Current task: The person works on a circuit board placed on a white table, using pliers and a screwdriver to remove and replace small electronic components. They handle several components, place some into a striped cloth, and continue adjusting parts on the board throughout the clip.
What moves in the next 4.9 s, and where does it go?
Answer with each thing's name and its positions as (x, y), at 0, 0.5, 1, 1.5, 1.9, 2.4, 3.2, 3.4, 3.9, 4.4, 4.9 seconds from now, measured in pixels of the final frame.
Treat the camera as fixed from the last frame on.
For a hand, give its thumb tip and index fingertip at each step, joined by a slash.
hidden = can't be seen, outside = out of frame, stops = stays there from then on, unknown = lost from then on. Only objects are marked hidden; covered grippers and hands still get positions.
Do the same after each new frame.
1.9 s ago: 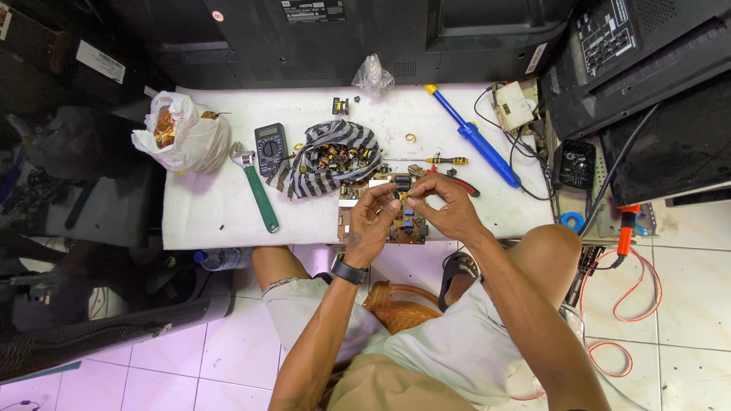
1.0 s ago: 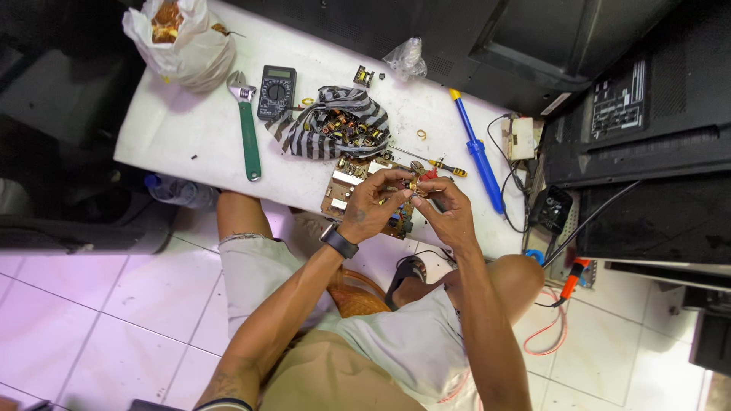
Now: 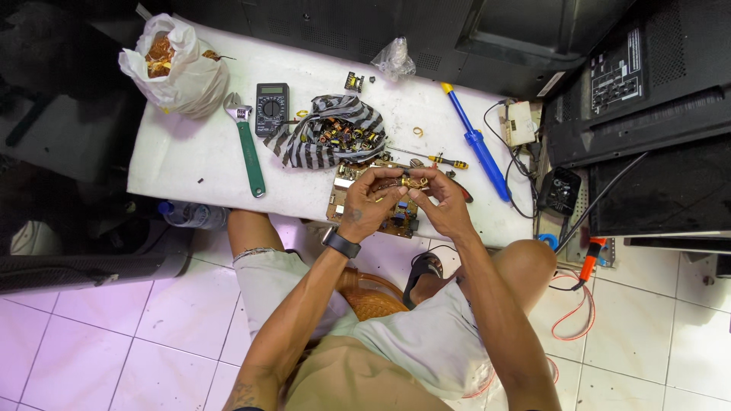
small yellow-taped coil component: (409, 183) (411, 184) (410, 184) (415, 180) (415, 183) (417, 184) (415, 191) (415, 191) (377, 170) (316, 139) (312, 92)
left hand: (406, 188)/(401, 172) (411, 192)/(408, 175) (403, 188)/(402, 179) (407, 184)/(406, 178) (402, 184)/(407, 185) (410, 191)/(414, 181) (409, 190)/(420, 203) (410, 188)/(423, 200) (371, 171)/(384, 175) (311, 139)/(320, 144) (330, 133)/(330, 120)
right hand: (410, 191)/(414, 170) (415, 190)/(418, 178) (416, 186)/(418, 178) (427, 175)/(425, 171) (431, 178)/(434, 167) (432, 182)/(437, 164) (424, 180)/(424, 176) (427, 177)/(427, 176) (425, 176)/(427, 162) (413, 187)/(414, 172) (409, 189)/(409, 175)

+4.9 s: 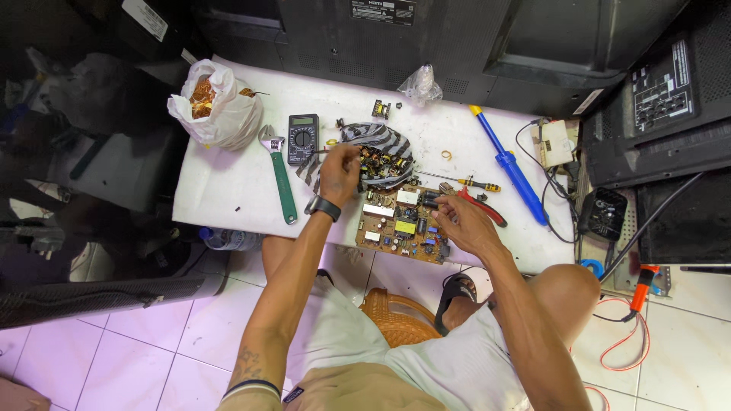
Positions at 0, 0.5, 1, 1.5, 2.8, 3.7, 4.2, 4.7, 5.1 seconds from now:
left hand: (357, 161)/(356, 149) (374, 175)/(368, 145) (366, 159)/(373, 148) (357, 167)/(360, 144) (342, 152)/(352, 148) (393, 158)/(388, 142) (394, 157)/(384, 148) (374, 172)/(369, 157) (376, 162)/(375, 148)

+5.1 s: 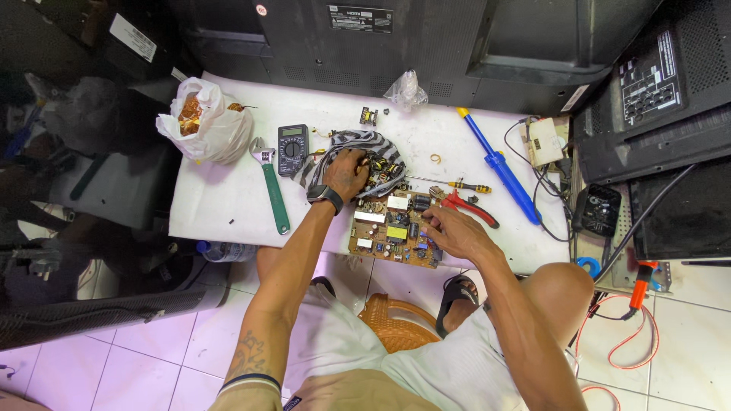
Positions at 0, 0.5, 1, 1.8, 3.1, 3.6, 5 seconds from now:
red-handled cutting pliers: (461, 203) (461, 203) (461, 203) (461, 203) (461, 203) (461, 203) (443, 220)
small black and yellow transformer: hidden hidden (364, 162) (405, 198) (428, 201) (417, 170) (435, 115)
small copper-wound transformer: hidden hidden hidden (403, 205) (401, 203) (396, 203) (415, 193)
left hand: (364, 169)/(364, 155) (375, 172)/(381, 159) (362, 162)/(361, 152) (398, 192)/(410, 188) (396, 201)/(407, 185) (397, 205)/(406, 185) (418, 194)/(415, 176)
right hand: (426, 230)/(425, 218) (428, 230)/(425, 217) (426, 230)/(423, 217) (420, 217)/(425, 186) (422, 205)/(422, 189) (432, 199)/(440, 176) (446, 236)/(441, 227)

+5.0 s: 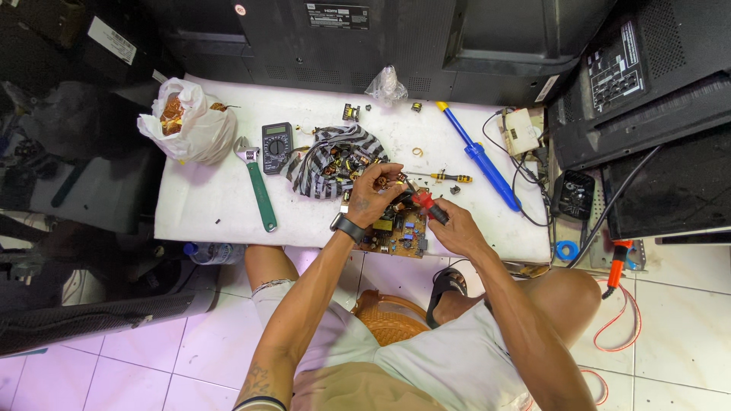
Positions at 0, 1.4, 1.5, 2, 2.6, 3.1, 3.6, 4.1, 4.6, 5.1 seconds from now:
yellow and black screwdriver: (437, 176) (437, 176) (437, 176) (431, 179) (437, 181) (441, 180) (422, 198) (433, 185) (418, 192) (420, 197)
small copper-wound transformer: (400, 183) (392, 181) (392, 179) (383, 181) (376, 176) (369, 189) (407, 192) (414, 188) (382, 166) (381, 167)
left hand: (403, 183)/(399, 166) (399, 179)/(398, 168) (395, 177)/(394, 165) (378, 183)/(379, 171) (373, 182)/(374, 169) (365, 178)/(374, 162) (401, 187)/(412, 168) (403, 186)/(410, 180) (376, 171)/(385, 170) (377, 172)/(384, 167)
right hand: (432, 224)/(427, 216) (446, 214)/(442, 197) (434, 206)/(438, 194) (432, 185)/(434, 175) (434, 187)/(435, 181) (445, 183)/(441, 175) (408, 199)/(413, 187) (421, 193)/(424, 177) (423, 201)/(418, 189) (428, 206)/(420, 195)

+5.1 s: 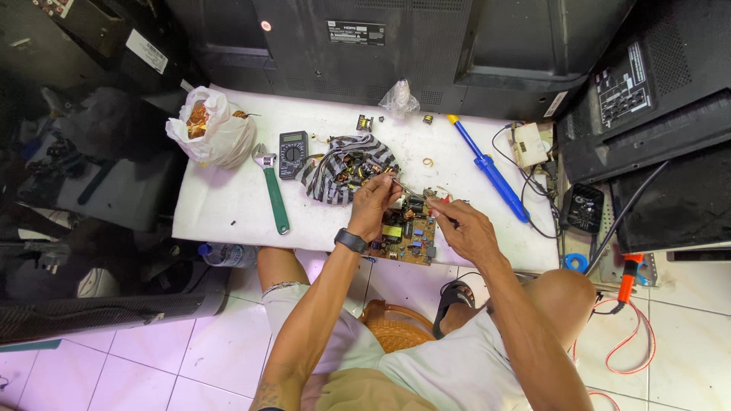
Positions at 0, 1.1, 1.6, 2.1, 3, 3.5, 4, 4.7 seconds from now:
yellow and black screwdriver: (429, 203) (419, 218) (420, 216) (421, 218) (428, 202) (425, 210) (424, 215) hidden
small copper-wound transformer: (392, 176) (397, 193) (401, 191) (403, 190) (407, 182) (404, 184) (404, 191) (383, 189)
left hand: (388, 180)/(395, 176) (398, 189)/(400, 185) (397, 189)/(400, 185) (398, 188)/(400, 182) (399, 182)/(405, 177) (395, 183)/(402, 178) (401, 190)/(403, 184) (376, 186)/(383, 184)
right hand: (437, 214)/(429, 202) (422, 215)/(408, 201) (418, 213)/(408, 201) (416, 212)/(408, 200) (420, 200)/(413, 182) (422, 208)/(415, 194) (422, 215)/(412, 203) (448, 199)/(450, 191)

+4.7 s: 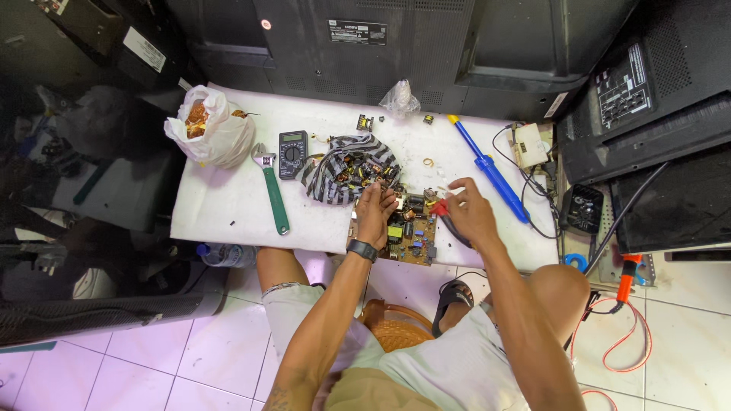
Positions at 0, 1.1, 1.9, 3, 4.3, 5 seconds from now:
red-handled cutting pliers: (444, 213) (441, 218) (435, 219) (432, 215) (425, 214) (379, 204)
small copper-wound transformer: (383, 187) (401, 185) (411, 189) (409, 190) (408, 186) hidden
left hand: (376, 185)/(383, 182) (398, 191)/(400, 175) (404, 191)/(405, 175) (406, 191)/(408, 181) (422, 206)/(406, 186) (390, 213)/(390, 205)
right hand: (448, 198)/(450, 190) (434, 229)/(448, 232) (426, 227)/(429, 216) (433, 232)/(437, 223) (421, 233)/(426, 229) (472, 205)/(483, 189)

